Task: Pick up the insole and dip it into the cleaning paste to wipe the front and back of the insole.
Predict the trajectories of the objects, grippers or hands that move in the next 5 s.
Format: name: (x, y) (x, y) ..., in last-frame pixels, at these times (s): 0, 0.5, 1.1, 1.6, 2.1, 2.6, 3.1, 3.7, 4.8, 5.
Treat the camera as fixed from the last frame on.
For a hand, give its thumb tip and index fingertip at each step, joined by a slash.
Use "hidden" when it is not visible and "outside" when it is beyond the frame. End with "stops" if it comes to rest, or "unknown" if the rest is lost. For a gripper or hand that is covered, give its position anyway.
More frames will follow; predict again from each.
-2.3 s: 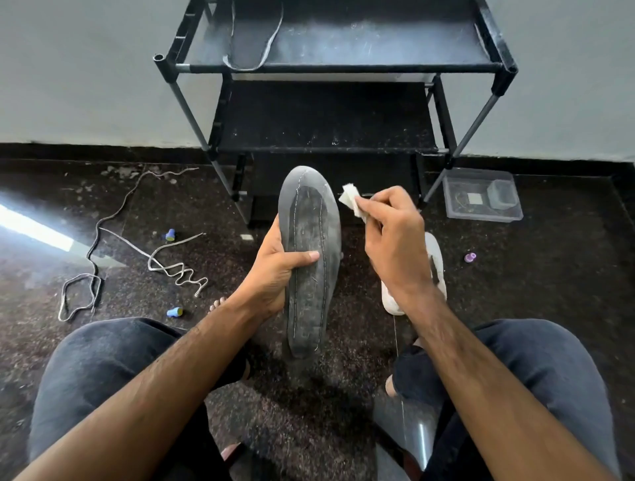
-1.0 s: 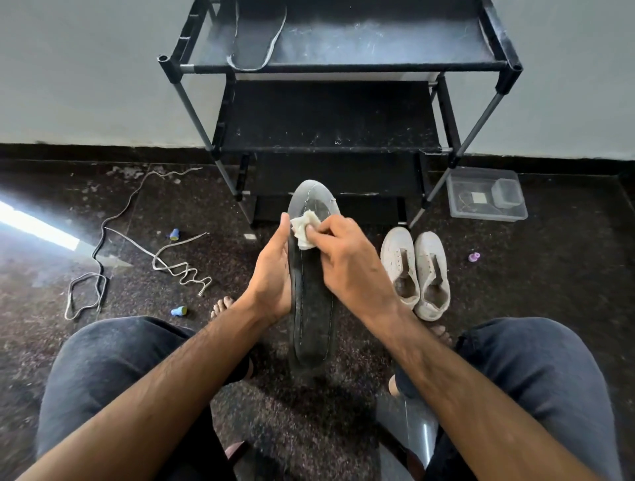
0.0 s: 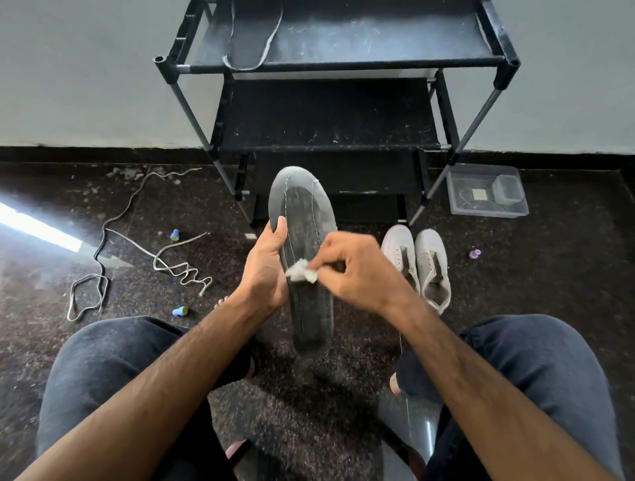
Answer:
black insole with grey underside: (307, 258) (299, 263) (302, 257) (297, 253) (300, 251) (296, 247) (305, 256) (298, 250) (300, 253) (305, 260)
crumpled white wipe: (302, 272) (293, 283) (310, 262) (314, 276) (330, 232) (317, 233) (303, 222) (327, 222) (296, 287) (293, 244)
left hand: (283, 222)/(303, 215) (280, 224)/(299, 218) (280, 221)/(300, 215) (273, 216)/(294, 211) (273, 215)/(292, 208) (272, 213)/(288, 204) (281, 220)/(300, 212) (271, 217)/(288, 209) (277, 219)/(298, 212) (280, 219)/(309, 221)
right hand: (317, 267)/(307, 266) (306, 285)/(297, 285) (322, 255)/(317, 257) (324, 265)/(319, 269) (341, 237)/(333, 234) (334, 244)/(323, 240) (330, 225)/(316, 204) (345, 224)/(334, 220) (310, 272)/(299, 276) (309, 244)/(298, 221)

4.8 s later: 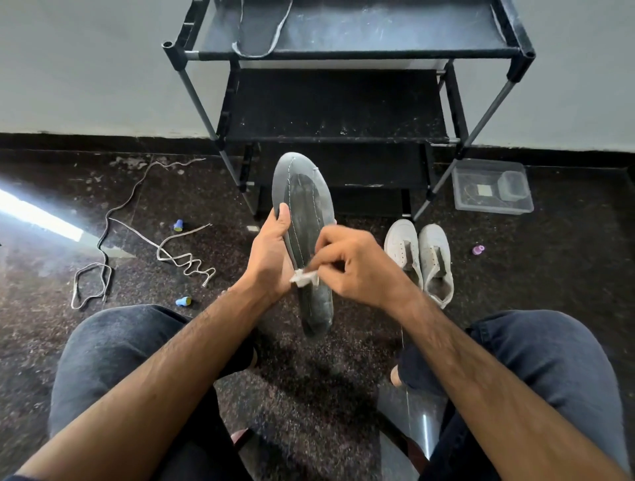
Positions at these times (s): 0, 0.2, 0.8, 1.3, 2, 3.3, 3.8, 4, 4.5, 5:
black insole with grey underside: (308, 244) (312, 251) (319, 254) (305, 243) (315, 227) (313, 220) (310, 217) (302, 213) (304, 210) (300, 213)
crumpled white wipe: (305, 278) (301, 235) (324, 203) (314, 263) (328, 200) (328, 209) (308, 233) (289, 249) (294, 235) (312, 224)
left hand: (286, 210)/(306, 203) (289, 209)/(317, 212) (294, 211)/(318, 213) (273, 201)/(299, 205) (308, 216)/(319, 204) (300, 210)/(319, 201) (296, 208)/(317, 203) (288, 205)/(306, 204) (287, 198)/(309, 203) (282, 200)/(303, 197)
right hand: (319, 263)/(307, 267) (318, 236)/(307, 212) (341, 218)/(334, 199) (331, 256)/(318, 255) (344, 209)/(338, 193) (339, 223)/(330, 207) (329, 241)/(313, 231) (301, 261)/(291, 254) (310, 247)/(297, 231) (329, 234)/(316, 215)

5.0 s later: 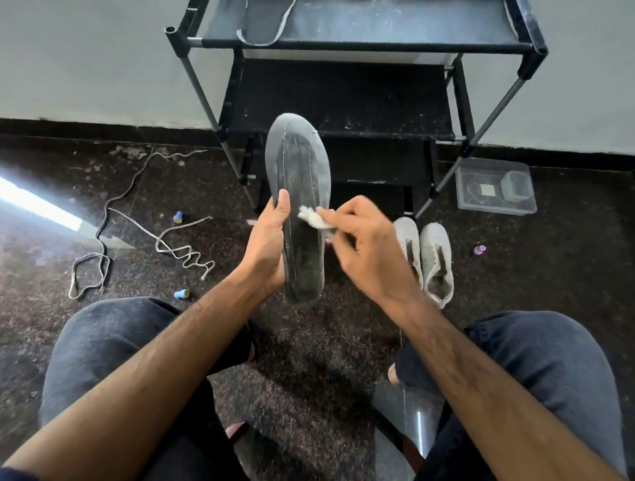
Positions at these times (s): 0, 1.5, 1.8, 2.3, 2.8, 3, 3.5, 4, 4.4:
black insole with grey underside: (302, 207) (318, 192) (307, 187) (303, 188) (301, 187) (315, 191) (308, 196) (300, 189) (299, 189)
crumpled white wipe: (315, 219) (326, 203) (315, 252) (306, 257) (306, 256) (351, 193) (321, 228) (313, 237) (342, 230)
left hand: (284, 194)/(305, 191) (304, 204)/(322, 193) (292, 196)/(309, 186) (287, 195)/(305, 185) (286, 194)/(304, 185) (302, 197)/(317, 185) (292, 201)/(310, 188) (285, 196)/(299, 182) (286, 194)/(296, 179)
right hand: (331, 230)/(319, 210) (338, 215)/(329, 193) (336, 249)/(317, 241) (325, 255)/(308, 254) (319, 256)/(311, 256) (366, 194)/(358, 183) (333, 237)/(325, 226) (321, 249)/(316, 244) (360, 219)/(343, 225)

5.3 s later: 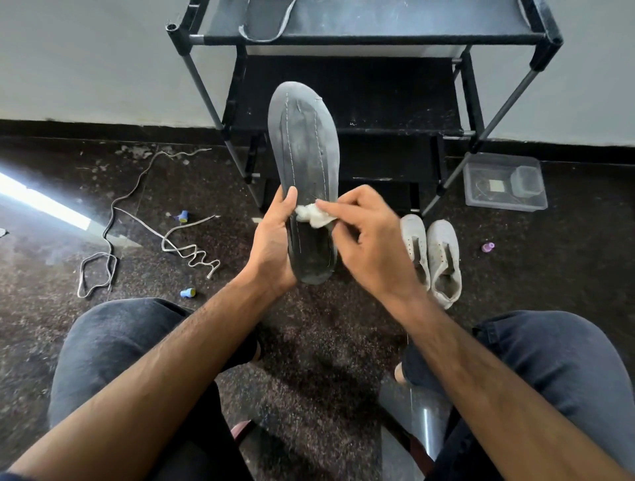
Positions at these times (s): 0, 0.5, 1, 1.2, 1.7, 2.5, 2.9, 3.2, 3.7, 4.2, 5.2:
black insole with grey underside: (309, 182) (305, 186) (298, 182) (300, 185) (292, 173) (302, 180) (282, 179) (291, 174) (285, 178) (293, 177) (299, 173)
crumpled white wipe: (315, 214) (307, 272) (309, 270) (319, 218) (317, 214) (322, 206) (291, 257) (329, 206) (286, 267) (283, 242) (313, 211)
left hand: (297, 195)/(311, 182) (291, 193)/(308, 180) (285, 185)/(299, 176) (295, 186)/(313, 188) (277, 186)/(306, 183) (300, 196)/(330, 194) (268, 192)/(301, 181) (282, 191)/(314, 184) (270, 191)/(302, 181) (277, 191)/(311, 189) (280, 190)/(311, 186)
right hand: (335, 220)/(321, 201) (322, 260)/(306, 255) (325, 263)/(307, 257) (335, 234)/(323, 211) (332, 230)/(321, 208) (336, 226)/(325, 197) (303, 268)/(287, 249) (343, 213)/(332, 193) (302, 280)/(283, 263) (305, 252)/(287, 230) (327, 229)/(317, 204)

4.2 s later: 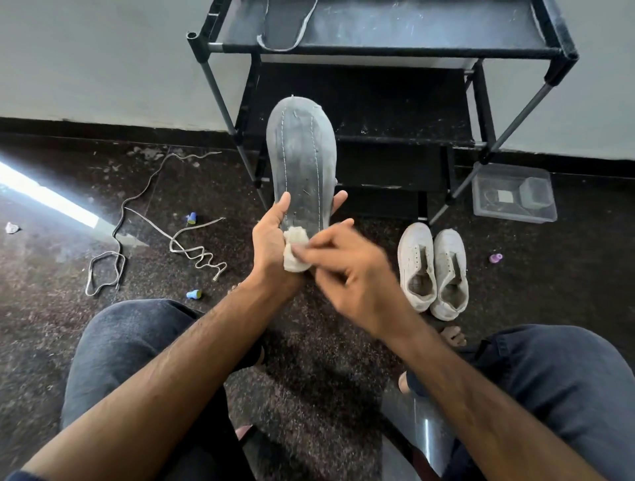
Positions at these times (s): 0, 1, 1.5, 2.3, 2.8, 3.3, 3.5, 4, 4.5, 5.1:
black insole with grey underside: (305, 183) (311, 180) (302, 177) (228, 24) (236, 24) (245, 18) (234, 3) stops
black insole with grey underside: (288, 14) (288, 14) (288, 14) (288, 14) (288, 14) (288, 14) (289, 15) (301, 7) (334, 167) (349, 318)
crumpled white wipe: (296, 249) (326, 219) (353, 226) outside outside outside outside outside (424, 98) (424, 241)
left hand: (289, 198)/(323, 196) (293, 197)/(323, 193) (294, 190)/(321, 183) (196, 12)/outside (217, 10)/outside outside outside (308, 5)/outside (340, 138)/(345, 129) (344, 306)/(353, 252)
right hand: (316, 260)/(300, 237) (339, 237)/(330, 212) (363, 230)/(356, 229) outside outside outside outside outside (437, 116)/(429, 92) (431, 258)/(431, 233)

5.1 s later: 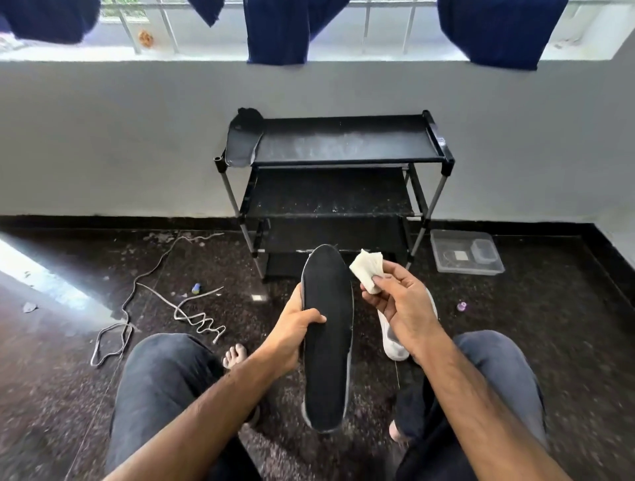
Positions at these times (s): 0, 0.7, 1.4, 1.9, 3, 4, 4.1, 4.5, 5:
black insole with grey underside: (327, 337) (331, 356) (324, 342) (327, 348) (322, 347) (327, 347) (325, 347) (325, 340) (323, 335)
crumpled white wipe: (367, 269) (338, 264) (344, 259) (329, 273) (327, 282) (322, 282) (324, 281) (332, 277) (325, 276)
left hand: (321, 322)/(325, 283) (330, 319)/(331, 276) (329, 318)/(321, 273) (329, 328)/(334, 279) (324, 331)/(330, 282) (327, 328)/(328, 280) (330, 332)/(328, 278) (331, 332)/(332, 283) (313, 284)/(334, 285)
right hand: (374, 280)/(370, 263) (349, 272)/(342, 257) (351, 266)/(348, 251) (333, 278)/(327, 276) (330, 291)/(324, 288) (327, 289)/(320, 281) (327, 288)/(319, 281) (337, 282)/(332, 272) (334, 288)/(326, 276)

